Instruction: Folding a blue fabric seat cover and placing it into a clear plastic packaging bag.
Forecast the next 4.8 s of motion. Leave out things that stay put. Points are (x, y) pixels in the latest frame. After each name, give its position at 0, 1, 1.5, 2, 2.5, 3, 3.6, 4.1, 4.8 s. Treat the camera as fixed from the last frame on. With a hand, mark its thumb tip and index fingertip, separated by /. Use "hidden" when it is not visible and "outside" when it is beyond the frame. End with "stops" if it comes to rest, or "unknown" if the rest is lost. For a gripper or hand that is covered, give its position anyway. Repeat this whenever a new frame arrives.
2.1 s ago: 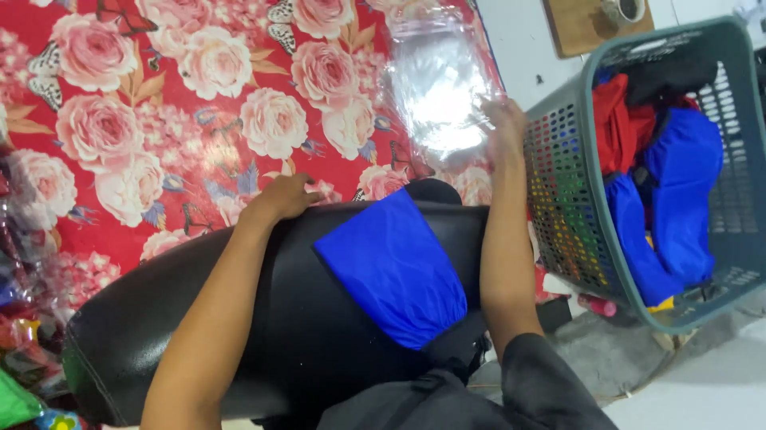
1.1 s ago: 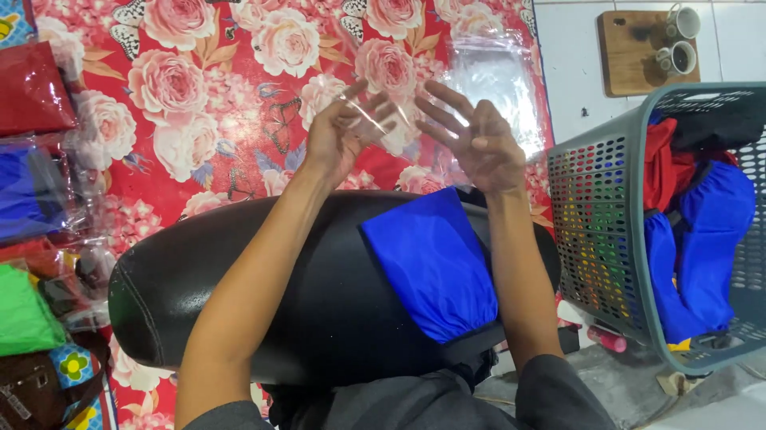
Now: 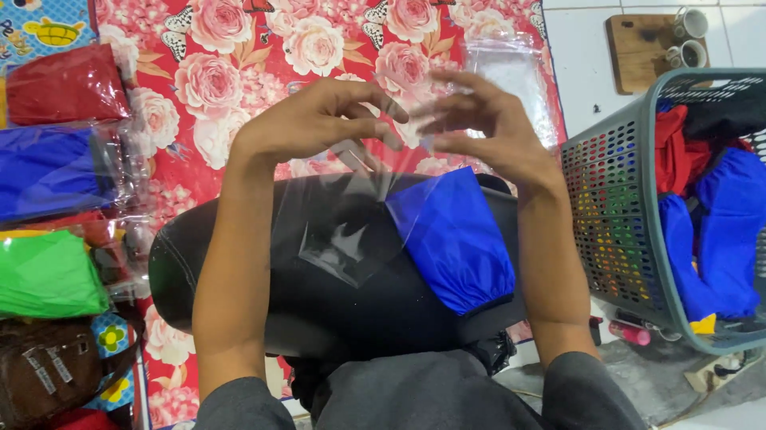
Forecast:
clear plastic packaging bag: (353, 203) (357, 188) (381, 178) (383, 174) (381, 186) (367, 211) (337, 213) (322, 227) (316, 224)
clear plastic packaging bag: hidden (389, 173) (501, 128) (507, 133) (506, 103) (515, 140) stops
left hand: (390, 129)/(403, 125) (388, 134)/(407, 117) (382, 125)/(394, 114) (368, 119)/(378, 110) (376, 103)/(387, 117) (393, 127)/(392, 131) (252, 175)/(255, 153) (262, 159)/(262, 138) (258, 149)/(255, 142)
right hand: (428, 146)/(427, 80) (409, 94)/(409, 87) (522, 100)/(529, 106) (553, 124)/(569, 116) (539, 77)/(546, 59) (407, 153)/(401, 151) (436, 221)/(420, 226) (384, 269)/(379, 269) (378, 272)/(383, 269)

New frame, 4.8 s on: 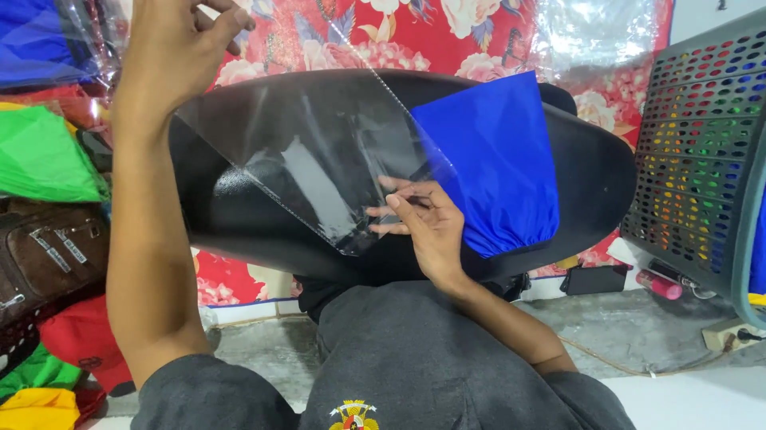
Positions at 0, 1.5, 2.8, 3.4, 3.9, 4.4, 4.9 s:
blue fabric seat cover: (493, 164) (493, 164) (499, 180) (512, 258) (404, 276) (421, 252) (417, 244)
clear plastic packaging bag: (317, 131) (355, 142) (362, 149) (346, 157) (362, 160) (357, 166) (351, 165)
left hand: (241, 13)/(236, 1) (376, 183)/(384, 172) (389, 203)/(393, 189) (379, 207)/(382, 203) (389, 211)/(396, 206) (349, 235)/(359, 224) (328, 245)/(341, 230)
right hand: (391, 201)/(397, 198) (390, 269)/(388, 211) (502, 252)/(527, 221) (520, 276)/(524, 225) (463, 314)/(447, 288) (466, 291)/(454, 243) (460, 288)/(456, 232)

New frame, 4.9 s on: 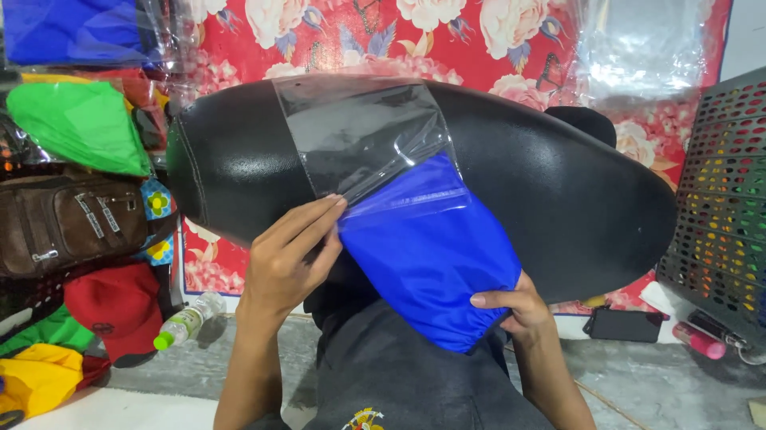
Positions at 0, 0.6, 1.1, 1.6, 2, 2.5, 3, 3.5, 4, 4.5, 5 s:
blue fabric seat cover: (431, 251) (429, 246) (407, 233) (414, 237) (407, 239) (387, 247) (381, 254) (385, 256) (377, 256) (372, 250) (386, 250)
clear plastic packaging bag: (369, 146) (373, 157) (342, 162) (348, 160) (344, 157) (317, 166) (299, 174) (319, 179) (309, 163) (345, 182) (364, 185)
left hand: (337, 224)/(350, 208) (350, 238)/(365, 228) (354, 250)/(361, 228) (397, 231)/(442, 179) (410, 237)/(452, 194) (396, 246)/(430, 189) (401, 264)/(417, 210) (318, 279)/(293, 243) (336, 247)/(326, 253) (342, 247)/(341, 255) (352, 262)/(352, 265)
right hand: (470, 301)/(473, 243) (459, 300)/(466, 243) (439, 290)/(446, 235) (439, 289)/(454, 205) (431, 299)/(421, 240) (423, 304)/(408, 259) (425, 311)/(406, 261) (431, 317)/(417, 263) (430, 317)/(418, 273) (409, 307)/(404, 246) (420, 306)/(419, 247)

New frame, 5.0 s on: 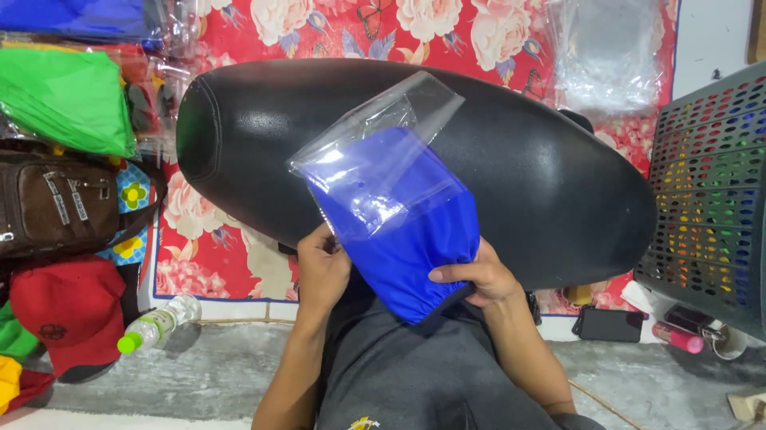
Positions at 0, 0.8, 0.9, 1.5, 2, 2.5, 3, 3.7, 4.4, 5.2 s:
blue fabric seat cover: (399, 221) (394, 219) (390, 220) (386, 222) (378, 221) (387, 227) (378, 218) (367, 201) (358, 184) (349, 174)
clear plastic packaging bag: (377, 155) (386, 168) (362, 168) (343, 158) (343, 163) (333, 155) (323, 155) (333, 163) (327, 160) (326, 158)
left hand: (361, 236)/(362, 238) (321, 126)/(331, 132) (301, 101)/(305, 110) (316, 111)/(287, 150) (385, 127)/(383, 84) (398, 211)/(393, 147) (421, 263)/(430, 198) (429, 258)/(437, 198) (427, 250)/(432, 192) (400, 224)/(426, 183)
right hand: (431, 281)/(428, 223) (430, 278)/(424, 225) (432, 277)/(423, 221) (432, 280)/(417, 221) (430, 280)/(412, 220) (425, 283)/(407, 224) (424, 275)/(406, 222) (415, 254)/(398, 212) (435, 257)/(417, 215) (418, 228)/(416, 192)

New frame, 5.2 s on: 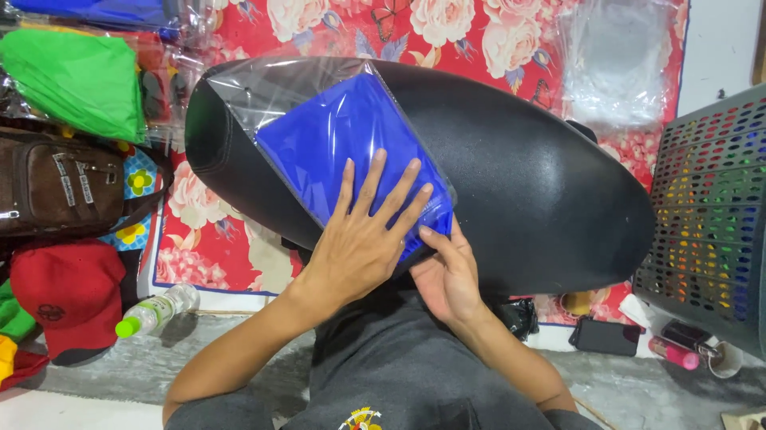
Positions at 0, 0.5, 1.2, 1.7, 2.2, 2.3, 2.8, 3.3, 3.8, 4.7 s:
blue fabric seat cover: (357, 171) (353, 170) (327, 135) (321, 132) (456, 127) (480, 145) (471, 163) stops
clear plastic packaging bag: (335, 153) (330, 151) (336, 146) (334, 145) (460, 142) (482, 157) (473, 171) (474, 175) (469, 175) (471, 181)
left hand: (404, 223)/(433, 184) (426, 239)/(454, 201) (437, 230)/(461, 199) (424, 237)/(437, 204) (517, 283)/(544, 259) (526, 287)/(558, 268) (530, 297)/(551, 262) (511, 275)/(526, 248) (505, 274)/(515, 253) (461, 256)/(457, 228)
right hand: (422, 229)/(421, 193) (427, 226)/(424, 190) (416, 181)/(410, 150) (402, 179)/(398, 145) (486, 203)/(483, 183) (512, 219)/(500, 203) (512, 271)/(532, 223) (574, 121)/(571, 110) (543, 78)/(548, 94) (524, 307)/(530, 190)

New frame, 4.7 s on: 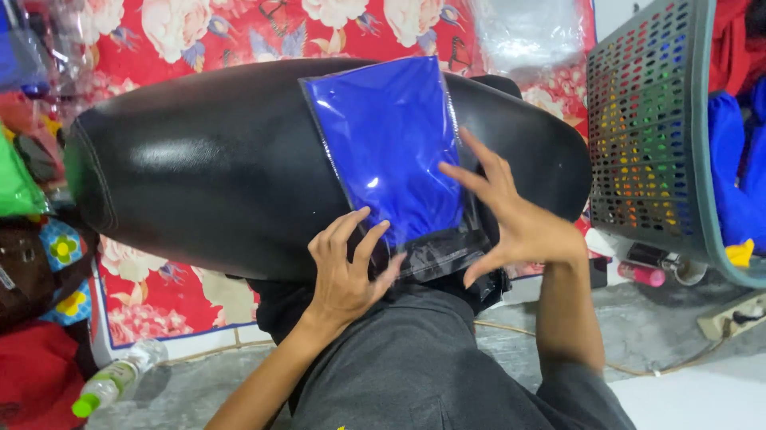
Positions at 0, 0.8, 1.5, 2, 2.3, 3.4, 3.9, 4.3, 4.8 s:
left hand: (400, 248)/(383, 223) (399, 250)/(397, 249) (383, 271)/(381, 282) (347, 282)/(344, 288) (377, 301)/(354, 285) (434, 248)/(426, 223) (438, 246)/(457, 212) (437, 244)/(457, 208) (444, 261)/(461, 210)
right hand: (464, 286)/(440, 168) (445, 229)/(448, 218) (476, 241)/(476, 243) (443, 275)/(449, 282) (440, 279)/(445, 283) (376, 227)/(336, 178) (379, 177)/(345, 158) (376, 172)/(333, 153) (413, 134)/(397, 108)

